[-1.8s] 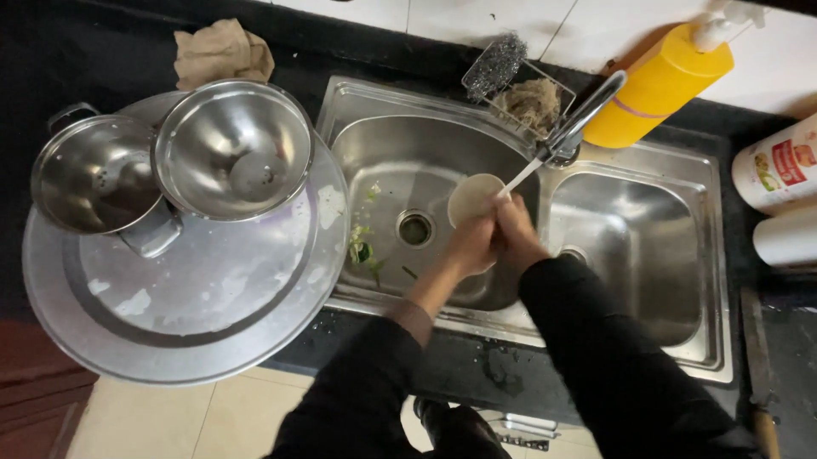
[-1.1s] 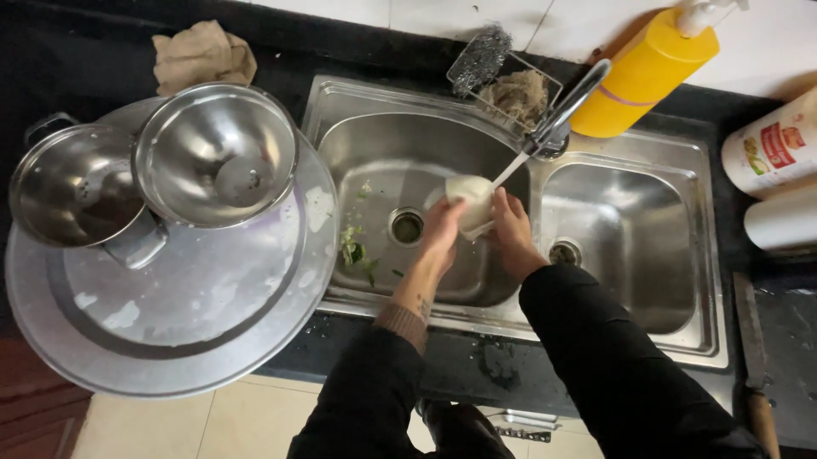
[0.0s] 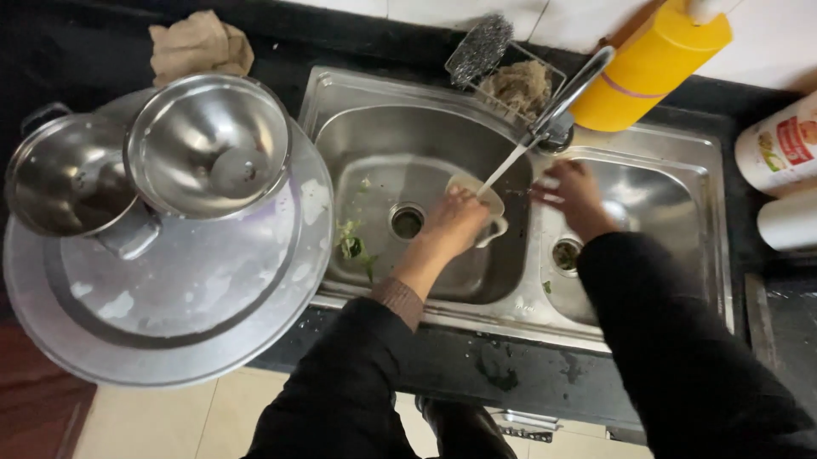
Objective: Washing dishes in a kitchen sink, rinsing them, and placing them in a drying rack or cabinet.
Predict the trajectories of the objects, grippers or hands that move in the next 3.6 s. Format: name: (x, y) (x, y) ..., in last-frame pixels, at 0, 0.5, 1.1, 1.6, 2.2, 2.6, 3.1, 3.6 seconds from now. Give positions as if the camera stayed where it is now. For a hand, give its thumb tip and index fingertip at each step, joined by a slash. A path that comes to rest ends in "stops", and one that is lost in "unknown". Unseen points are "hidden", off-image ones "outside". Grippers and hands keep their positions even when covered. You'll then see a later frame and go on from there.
cream mug: (476, 208) (482, 197) (466, 219) (497, 231) (475, 164) (466, 255) (494, 311) hidden
chrome faucet handle: (555, 131) (557, 129) (564, 160) stops
left hand: (479, 220)/(482, 220) (463, 194)/(468, 187) (447, 191)/(449, 182) (485, 219)/(468, 208) (447, 171)/(446, 159) (426, 258)/(416, 226) (474, 392)/(499, 230) unknown
right hand: (553, 158)/(557, 161) (561, 132)/(559, 125) (502, 220)/(506, 192) (512, 231)/(507, 223) (524, 237)/(520, 199) (475, 240)/(489, 204) (476, 292)/(479, 179) (546, 216)/(491, 160)

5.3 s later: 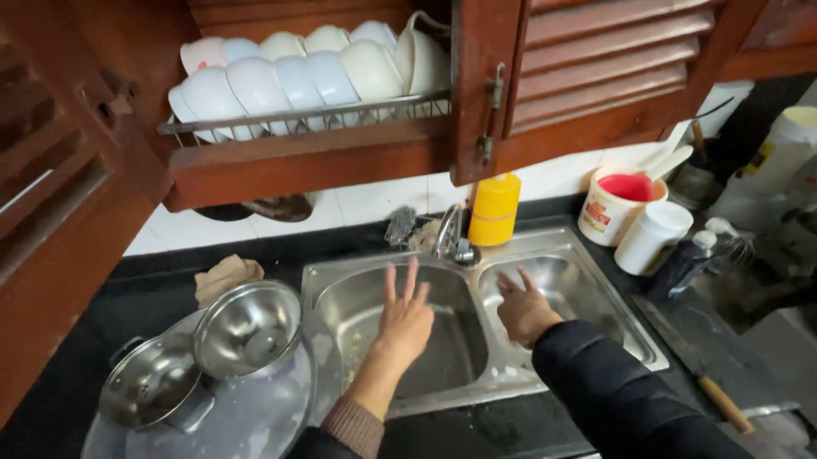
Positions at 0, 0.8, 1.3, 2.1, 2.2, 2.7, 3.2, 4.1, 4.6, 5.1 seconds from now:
steel bowl with purple base: (248, 329) (248, 329) (248, 329) (248, 329) (248, 329) (248, 329) (248, 329) (248, 329) (248, 335) (289, 314)
louvered wooden cabinet door: (600, 64) (721, 122) outside (753, 161) (753, 161) (799, 112) (793, 127) hidden hidden hidden
left hand: (435, 310)/(446, 297) (677, 281)/(664, 226) (589, 308)/(586, 273) (517, 345)/(510, 309) (577, 338)/(573, 286) (584, 324)/(579, 275) (552, 336)/(551, 300) (383, 396)/(388, 384) (290, 376)/(272, 356) (341, 336)/(329, 331)
right hand: (496, 333)/(482, 307) (626, 186)/(704, 139) (763, 177)/(745, 181) (558, 263)/(573, 252) (613, 217)/(657, 210) (759, 156)/(760, 154) (757, 159)/(752, 146) (450, 371)/(448, 349) (437, 309)/(443, 296) (485, 268)/(494, 272)

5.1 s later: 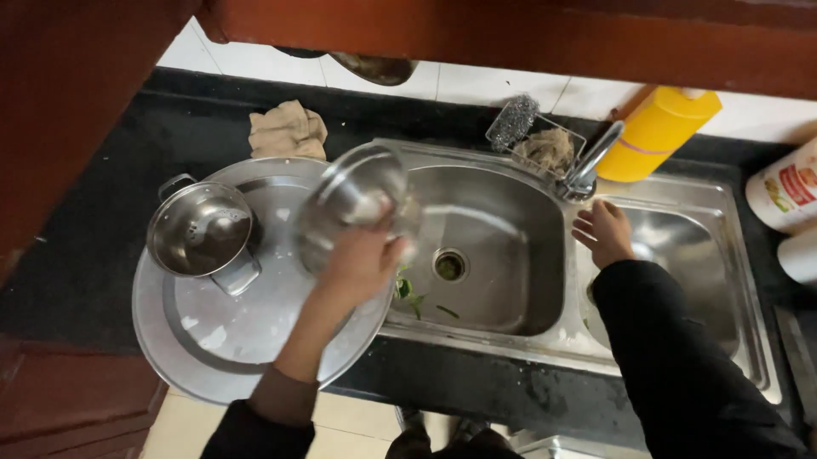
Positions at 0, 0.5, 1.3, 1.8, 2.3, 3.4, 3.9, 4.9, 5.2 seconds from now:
steel bowl with purple base: (356, 208) (511, 238) (525, 238) (529, 234) (528, 245) (536, 226) (532, 235) (506, 217) (502, 221)
curved chrome faucet spout: (595, 154) (595, 154) (595, 154) (595, 154) (611, 145) (603, 152) stops
chrome faucet handle: (580, 186) (587, 201) (593, 180) stops
left hand: (410, 246)/(396, 231) (505, 224)/(501, 236) (520, 245)/(509, 234) (515, 257)/(502, 266) (590, 171)/(596, 143) (473, 251)/(473, 212) (469, 251)/(476, 208) (461, 220)/(449, 185) (459, 219)/(446, 200)
right hand: (595, 196)/(601, 202) (584, 189)/(579, 194) (587, 205)/(588, 212) (551, 247)/(543, 256) (543, 243)/(536, 248) (560, 216)/(552, 230) (534, 206)/(522, 219) (502, 253)/(501, 250) (503, 255)/(504, 255)

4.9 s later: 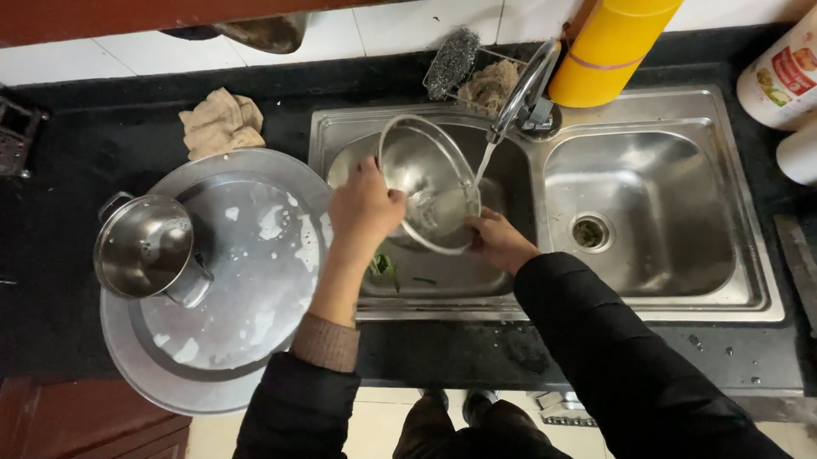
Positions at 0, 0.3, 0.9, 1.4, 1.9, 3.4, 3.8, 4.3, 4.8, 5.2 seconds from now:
steel bowl with purple base: (428, 184) (429, 188) (425, 178) (433, 191) (405, 200) (418, 237) (483, 192) (482, 215) (468, 207) (453, 205)
left hand: (391, 193)/(375, 156) (392, 191)/(378, 171) (396, 182)/(381, 166) (405, 186)/(395, 171) (468, 175)/(449, 140) (379, 194)/(366, 200) (420, 221)/(414, 212) (421, 232)/(409, 221) (408, 225)/(397, 211) (399, 216)/(393, 202)
right hand: (457, 215)/(461, 210) (461, 216)/(467, 214) (450, 219)/(448, 221) (452, 237)/(452, 241) (420, 272)/(411, 277) (475, 236)/(473, 249) (543, 192)/(551, 197) (537, 205)/(542, 215) (519, 214)/(523, 215) (501, 223)/(508, 217)

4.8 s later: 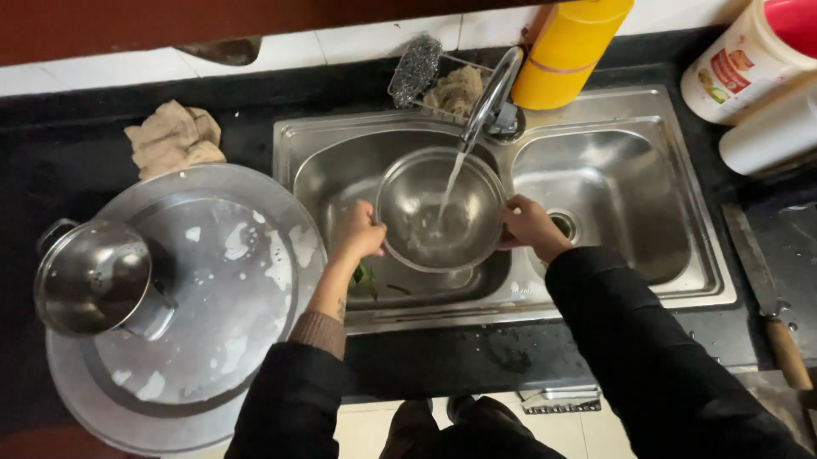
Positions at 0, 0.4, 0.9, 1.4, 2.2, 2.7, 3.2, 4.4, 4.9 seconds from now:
steel bowl with purple base: (442, 209) (427, 208) (433, 217) (391, 218) (396, 197) (382, 197) (380, 175) (365, 156) (440, 242)
left hand: (383, 230)/(370, 217) (373, 222)/(366, 209) (384, 245)/(378, 245) (360, 233)/(357, 231) (356, 230)/(354, 241) (295, 236)/(299, 158) (270, 242)/(274, 133) (266, 228)/(255, 132) (337, 266)/(392, 194)
right hand: (491, 212)/(496, 213) (474, 222)/(481, 216) (506, 174)/(505, 173) (516, 122)/(512, 124) (459, 215)/(458, 177) (459, 247)/(458, 193) (543, 245)/(502, 194) (590, 157)/(566, 132) (490, 224)/(503, 149)

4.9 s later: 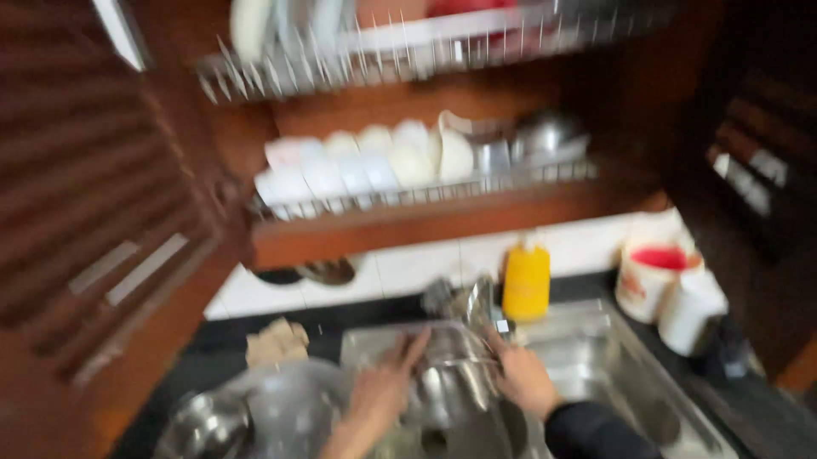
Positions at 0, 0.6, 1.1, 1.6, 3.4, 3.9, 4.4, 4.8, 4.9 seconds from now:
steel bowl with purple base: (454, 372) outside outside outside hidden hidden hidden hidden hidden
louvered wooden cabinet door: (96, 204) (96, 204) (96, 204) (96, 204) (96, 204) (96, 204) (152, 321) (320, 167) (325, 164)
louvered wooden cabinet door: (760, 166) (760, 166) (760, 166) (760, 166) hidden hidden (739, 248) (619, 144) (610, 136)
left hand: (390, 383)/(423, 330) outside outside outside (171, 422)/(178, 404) outside (143, 453)/(132, 413) (432, 250)/(419, 248) (444, 234)/(433, 236)
right hand: (488, 368)/(485, 317) (565, 275)/(577, 224) (556, 278)/(544, 262) (564, 274)/(558, 261) (503, 324)/(488, 324) (578, 359)/(566, 356) outside/(772, 241) (587, 216)/(578, 229) (564, 202)/(553, 215)

